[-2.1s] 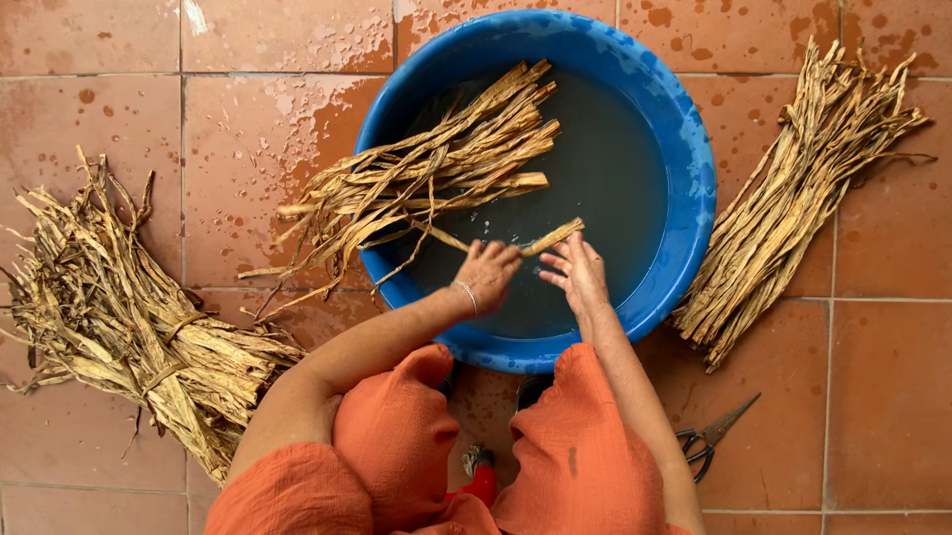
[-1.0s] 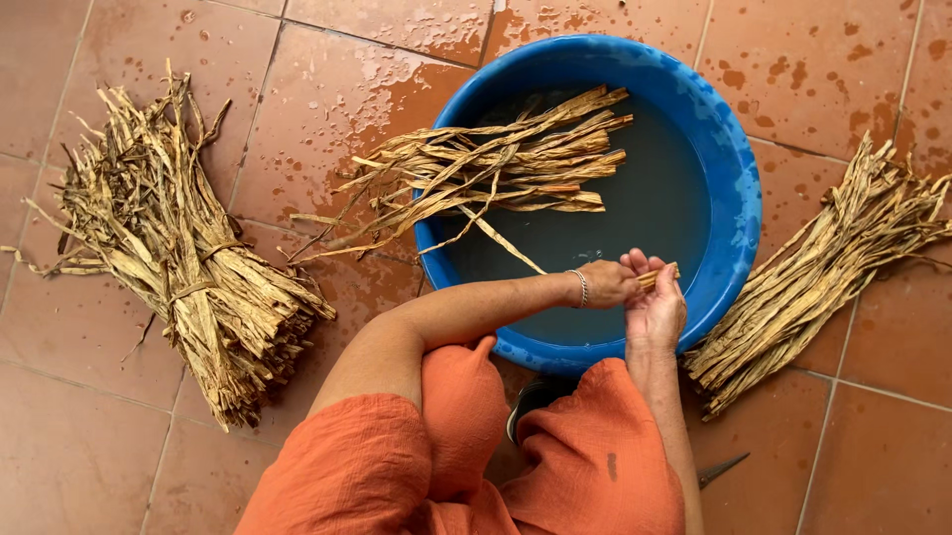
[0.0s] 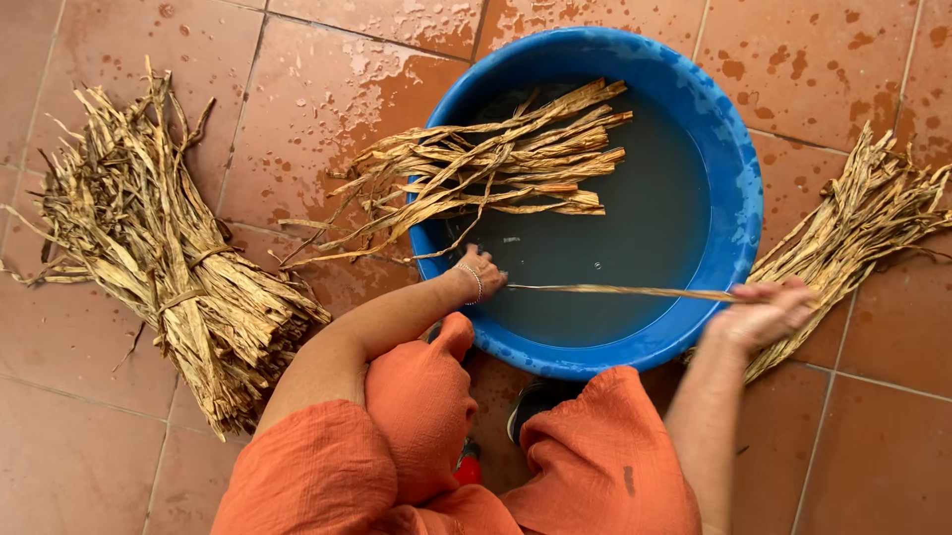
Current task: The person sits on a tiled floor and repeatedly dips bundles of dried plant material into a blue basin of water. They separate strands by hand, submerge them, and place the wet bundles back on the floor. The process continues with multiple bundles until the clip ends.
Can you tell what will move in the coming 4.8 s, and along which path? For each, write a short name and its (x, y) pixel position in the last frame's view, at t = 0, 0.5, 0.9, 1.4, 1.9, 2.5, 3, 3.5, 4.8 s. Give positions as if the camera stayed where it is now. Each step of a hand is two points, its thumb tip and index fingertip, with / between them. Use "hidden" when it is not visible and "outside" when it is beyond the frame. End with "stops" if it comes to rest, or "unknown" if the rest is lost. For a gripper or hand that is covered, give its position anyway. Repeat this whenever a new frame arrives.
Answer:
aligned bunch of long tan stalks: (625, 290) (540, 318) (556, 322) (565, 310) (559, 283) (635, 289) (635, 290) (567, 321) (542, 287)
left hand: (490, 290)/(499, 283) (524, 255)/(535, 228) (548, 318)/(573, 286) (593, 261)/(590, 264) (606, 274)/(595, 278) (580, 293)/(570, 292) (502, 267)/(507, 258) (529, 234)/(540, 211) (607, 276)/(595, 286)
right hand: (821, 293)/(790, 283) (613, 269)/(602, 266) (615, 251)/(608, 251) (606, 251)/(600, 248) (655, 251)/(639, 248) (803, 304)/(805, 297) (776, 268)/(761, 262) (616, 254)/(609, 256) (651, 249)/(634, 251)

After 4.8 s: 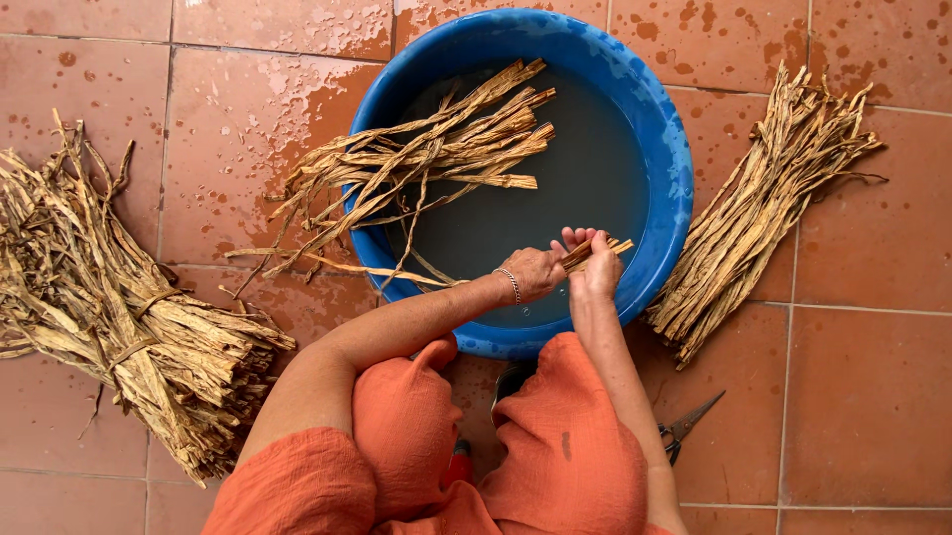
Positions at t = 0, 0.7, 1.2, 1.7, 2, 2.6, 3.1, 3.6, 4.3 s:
loose bundle of dried stalks: (416, 156) (416, 156) (416, 156) (418, 153) (418, 160) (392, 89) (400, 157) (409, 168) (409, 168)
aligned bunch of long tan stalks: (498, 282) (610, 264) (678, 268) (529, 265) (604, 283) (661, 289) (569, 303) (544, 290) (564, 293)
left hand: (560, 262)/(551, 273) (525, 285)/(519, 283) (456, 282)/(459, 274) (443, 189)/(431, 143) (415, 176)/(414, 137) (414, 101)/(420, 75) (465, 187)/(468, 172) (499, 229)/(495, 226) (519, 285)/(521, 267)
right hand: (599, 229)/(582, 234) (756, 251)/(750, 248) (863, 282)/(847, 275) (553, 256)/(544, 270) (689, 247)/(703, 238) (834, 255)/(812, 272) (608, 235)/(603, 234) (592, 232)/(572, 227) (597, 229)/(599, 225)

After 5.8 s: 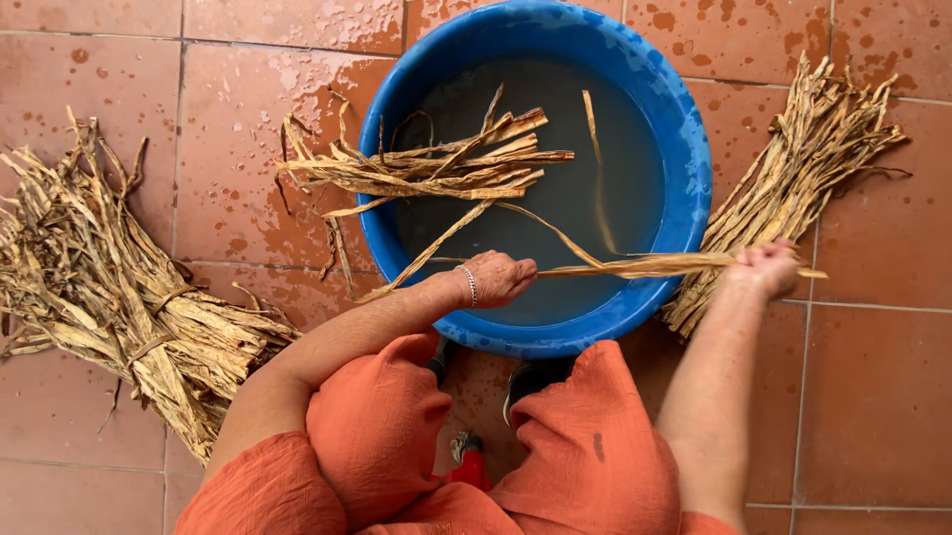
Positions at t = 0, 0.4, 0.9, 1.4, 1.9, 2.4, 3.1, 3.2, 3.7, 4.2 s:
aligned bunch of long tan stalks: (632, 267) (681, 263) (529, 296) (549, 290) (556, 262) (660, 102) (713, 178) (705, 173) (717, 182) (616, 259)
left hand: (531, 280)/(522, 279) (488, 286)/(489, 282) (474, 240)/(481, 241) (495, 279)/(515, 281) (568, 201)/(577, 200) (698, 42)/(690, 52) (595, 262)/(590, 260) (570, 267)/(565, 264) (481, 247)/(491, 236) (498, 188)/(504, 166)
right hand: (781, 252)/(776, 242) (878, 260)/(855, 252) (527, 263)/(524, 262) (577, 225)/(569, 228) (575, 203)/(568, 196) outside (938, 75)/(921, 76) outside/(934, 94) (859, 103)/(858, 108) (623, 177)/(629, 182)

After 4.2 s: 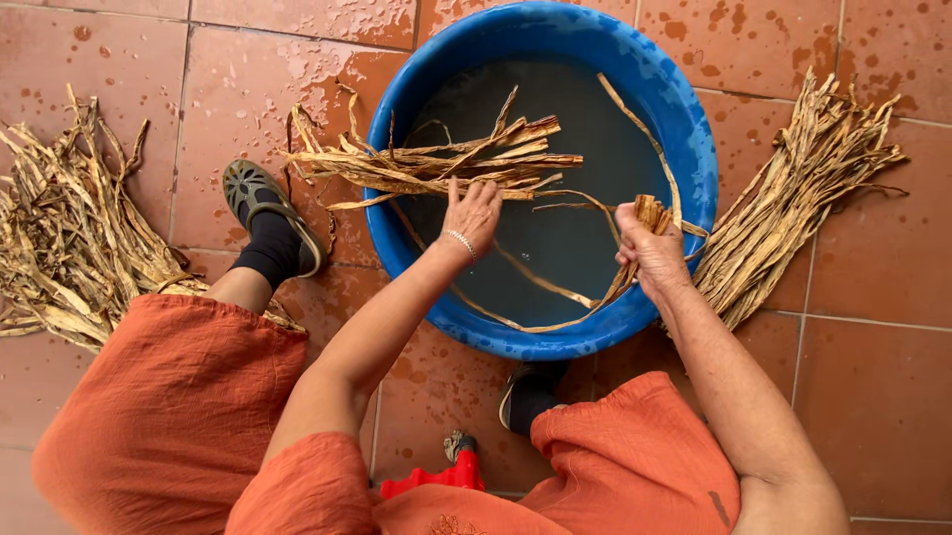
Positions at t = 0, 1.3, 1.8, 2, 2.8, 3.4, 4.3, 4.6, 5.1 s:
aligned bunch of long tan stalks: (610, 291) (580, 281) (621, 263) (621, 270) (599, 248) (584, 290) (571, 275) (589, 266) (641, 262)
left hand: (490, 213)/(497, 190) (608, 217)/(607, 221) (612, 270)/(607, 274) (601, 286)/(593, 288) (486, 245)/(488, 234) (526, 197)/(521, 200) (622, 203)/(622, 216) (633, 233)/(627, 244) (624, 272)/(614, 280)
right hand: (619, 211)/(624, 216) (621, 196)/(601, 196) (735, 171)/(716, 177) (751, 179)/(739, 182) (675, 169)/(669, 169) (613, 195)/(608, 199) (633, 174)/(621, 185) (678, 166)/(667, 176) (773, 170)/(769, 174)

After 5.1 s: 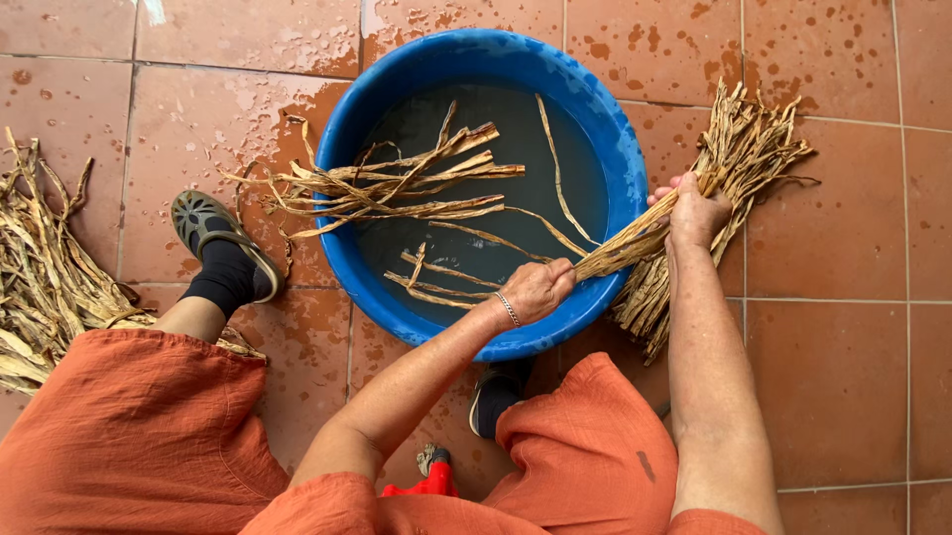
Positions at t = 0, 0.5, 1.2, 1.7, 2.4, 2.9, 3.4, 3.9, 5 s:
aligned bunch of long tan stalks: (588, 265) (629, 262) (576, 258) (549, 293) (544, 282) (527, 294) (514, 290) (510, 284) (635, 245)
left hand: (571, 274)/(565, 282) (520, 308)/(512, 312) (450, 288)/(455, 275) (434, 208)/(434, 206) (518, 259)/(516, 247) (522, 242)/(526, 243) (536, 231)/(537, 231) (575, 247)/(559, 248) (449, 291)/(451, 286)
right hand: (694, 174)/(691, 178) (776, 196)/(774, 197) (635, 191)/(629, 194) (577, 210)/(570, 217) (566, 202)/(563, 200) (547, 214)/(542, 207) (540, 210)/(530, 209) (589, 180)/(580, 191) (793, 190)/(773, 197)

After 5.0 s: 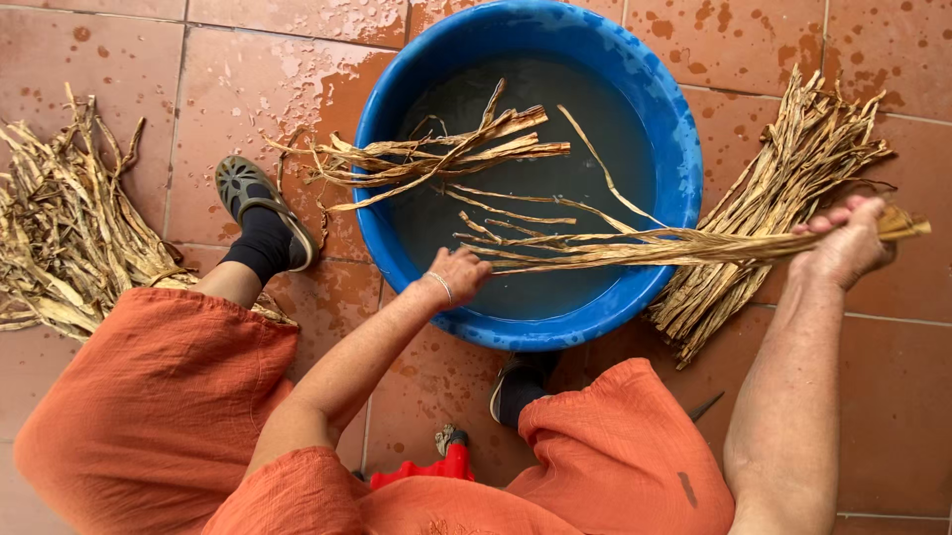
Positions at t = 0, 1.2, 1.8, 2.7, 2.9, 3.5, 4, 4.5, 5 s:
aligned bunch of long tan stalks: (684, 248) (538, 280) (606, 267) (561, 272) (556, 283) (536, 293) (522, 296) (605, 273) (642, 249)
left hand: (483, 282)/(486, 277) (585, 221)/(582, 210) (574, 286)/(567, 286) (468, 187)/(468, 169) (473, 173)/(474, 154) (550, 259)/(555, 252) (582, 241)/(585, 249) (538, 304)/(531, 309) (460, 274)/(459, 269)
right hand: (877, 201)/(851, 208) (605, 204)/(598, 200) (747, 193)/(738, 198) (611, 205)/(604, 209) (612, 207)/(615, 213) (601, 207)/(596, 202) (596, 208)/(591, 211) (745, 191)/(747, 196) (801, 193)/(802, 198)

